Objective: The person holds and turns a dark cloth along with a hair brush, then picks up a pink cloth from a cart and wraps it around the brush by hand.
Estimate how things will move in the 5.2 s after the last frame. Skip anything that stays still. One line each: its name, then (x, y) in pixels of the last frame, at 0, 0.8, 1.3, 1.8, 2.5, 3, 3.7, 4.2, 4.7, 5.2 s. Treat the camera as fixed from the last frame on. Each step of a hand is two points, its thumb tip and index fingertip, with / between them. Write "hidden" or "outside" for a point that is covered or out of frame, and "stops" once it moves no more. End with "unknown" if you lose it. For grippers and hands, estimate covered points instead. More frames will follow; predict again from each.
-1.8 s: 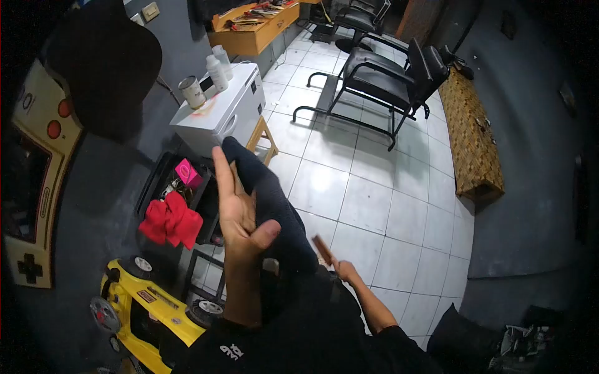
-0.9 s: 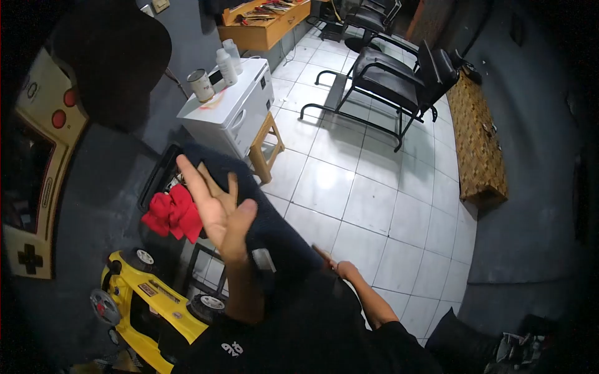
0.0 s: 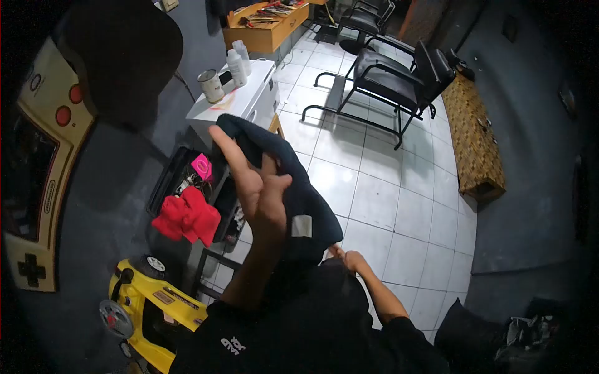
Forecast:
dark navy cloth: (299, 192) (323, 167) (444, 190) (455, 209) (469, 236) (474, 229) (442, 239) (471, 243) (324, 262) (324, 262)
wooden hair brush: (337, 252) (337, 260) (366, 257) (394, 252) (392, 279) (455, 213) (417, 243) (373, 269) (372, 273) (359, 250)
left hand: (278, 180)/(215, 129) (314, 168)/(236, 138) (448, 203)/(415, 183) (455, 221)/(427, 205) (469, 233)/(458, 187) (467, 249)/(476, 212) (433, 259)/(437, 223) (461, 256)/(464, 218) (398, 234)/(395, 221) (338, 246)/(335, 244)
right hand: (336, 252)/(345, 258) (342, 262)/(350, 269) (384, 251)/(374, 255) (402, 256)/(398, 271) (394, 275)/(396, 284) (440, 251)/(426, 252) (421, 251)/(410, 264) (376, 271)/(376, 277) (380, 277)/(379, 287) (364, 258)/(360, 270)

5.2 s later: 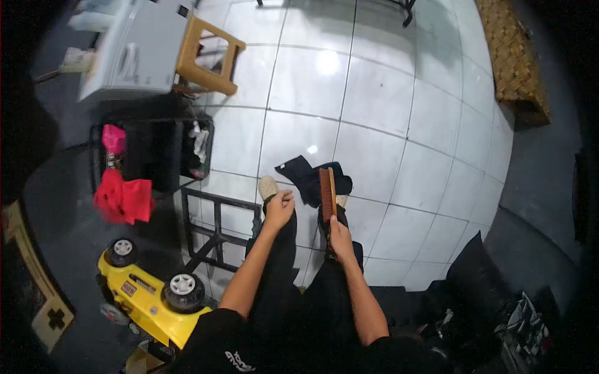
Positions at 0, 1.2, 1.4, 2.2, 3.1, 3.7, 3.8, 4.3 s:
dark navy cloth: (309, 180) (319, 200) (321, 246) outside hidden outside outside (223, 309)
wooden hair brush: (328, 201) (348, 192) (342, 214) hidden hidden hidden (316, 256) (258, 357)
left hand: (291, 198)/(290, 191) (311, 246)/(313, 250) (306, 280)/(312, 294) unknown
right hand: (334, 217)/(330, 232) (330, 222)/(342, 227) (327, 262)/(337, 258) (301, 350)/(295, 335) (301, 263)/(306, 252) (282, 361)/(285, 346) (321, 263)/(324, 257) (254, 373)/(257, 358)

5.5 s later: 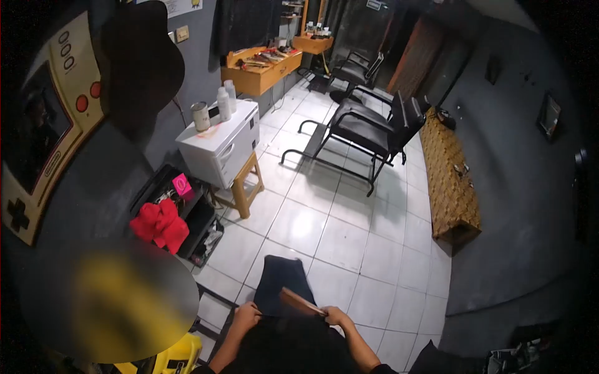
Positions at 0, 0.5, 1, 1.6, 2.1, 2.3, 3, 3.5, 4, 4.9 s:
dark navy cloth: (283, 282) (284, 266) (296, 274) (303, 309) (325, 304) (322, 290) (324, 269) (337, 271) (338, 262) (324, 265)
wooden hair brush: (304, 304) (313, 268) (343, 245) (316, 281) (341, 264) (354, 270) (328, 284) (303, 300) (351, 263) (320, 244)
left hand: (258, 316)/(260, 310) (261, 288)/(268, 277) (255, 265)/(263, 251) (300, 314)/(288, 303) (328, 315)/(321, 312) (326, 287)/(322, 287) (315, 254)/(315, 243) (325, 241)/(312, 232) (335, 265)/(332, 247) (334, 270)/(317, 237)
right hand: (324, 319)/(320, 315) (332, 284)/(327, 273) (345, 271)/(344, 261) (332, 304)/(331, 299) (349, 283)/(358, 287) (362, 285)/(344, 298) (335, 294)/(334, 303) (303, 304)/(303, 300) (351, 281)/(329, 286) (333, 279)/(315, 298)

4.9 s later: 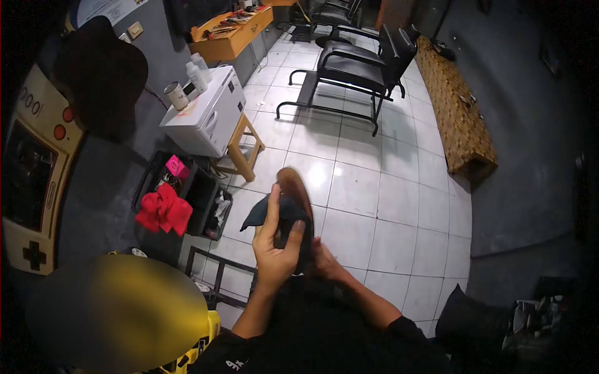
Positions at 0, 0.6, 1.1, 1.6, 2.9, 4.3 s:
dark navy cloth: (288, 220) (268, 225) (241, 206) (301, 232) (291, 252) (288, 244)
wooden hair brush: (298, 194) (321, 216) (313, 258) (324, 201) (308, 214) (317, 268)
left hand: (301, 224)/(274, 187) (251, 214)/(207, 199) (252, 210)/(205, 192) (294, 235)/(259, 215) (257, 255)/(256, 254) (258, 285)/(266, 282)
right hand: (317, 233)/(302, 256) (331, 230)/(319, 249) (317, 264)/(321, 264) (310, 256)/(315, 246) (329, 237)/(327, 229) (341, 280)/(333, 276)

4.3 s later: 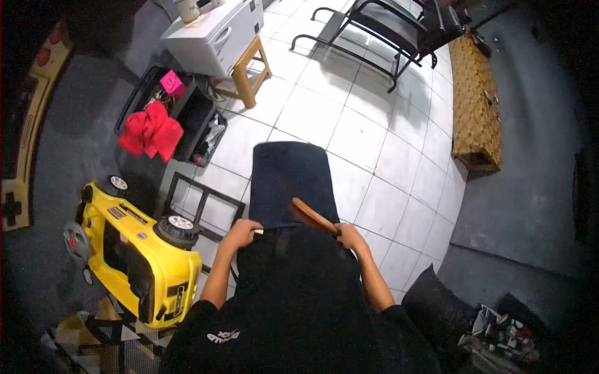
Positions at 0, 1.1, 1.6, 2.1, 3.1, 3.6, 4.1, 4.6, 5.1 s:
dark navy cloth: (291, 185) (281, 204) (241, 169) (206, 187) (302, 220) (341, 188) (337, 202) (365, 187) (364, 190)
wooden hair brush: (316, 217) (337, 180) (349, 189) (306, 234) (338, 232) (397, 224) (382, 211) (420, 219) (428, 222)
left hand: (251, 229)/(260, 226) (238, 182)/(243, 178) (216, 150)/(220, 140) (256, 210)/(259, 201) (300, 201)/(309, 195) (292, 186)/(303, 174) (299, 195)/(315, 181) (261, 166)/(266, 160) (258, 169)/(263, 164)
right hand: (340, 236)/(332, 229) (331, 214)/(334, 210) (331, 205)/(339, 190) (296, 231)/(297, 218) (323, 232)/(324, 214) (377, 214)/(386, 198) (368, 209)/(373, 196) (407, 208)/(411, 203) (418, 210)/(422, 205)

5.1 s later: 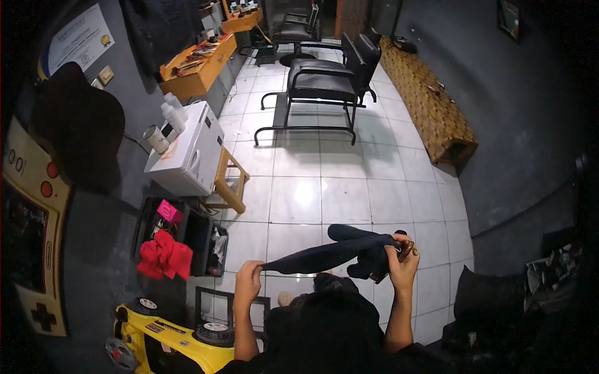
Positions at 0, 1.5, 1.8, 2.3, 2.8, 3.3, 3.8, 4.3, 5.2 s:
dark navy cloth: (342, 252) (339, 237) (338, 238) (329, 249) (328, 238) (333, 251) (301, 242) (299, 248) (322, 236)
wooden hair brush: (403, 250) (367, 256) (367, 259) (353, 263) (356, 259) (351, 269) (359, 268) (381, 253) (413, 241)
left hand: (260, 268)/(262, 263) (334, 247)/(334, 239) (336, 247)/(336, 239) (335, 250)/(333, 240) (335, 246)/(338, 240) (322, 240)/(328, 236) (251, 219)/(253, 214) (232, 229)/(234, 224) (244, 236)/(248, 228)
right hand: (390, 246)/(392, 240) (349, 248)/(351, 244) (351, 247)/(354, 243) (341, 253)/(339, 241) (340, 254)/(346, 243) (336, 276)/(336, 261) (359, 276)/(356, 266) (369, 257)/(371, 249) (398, 234)/(402, 229)

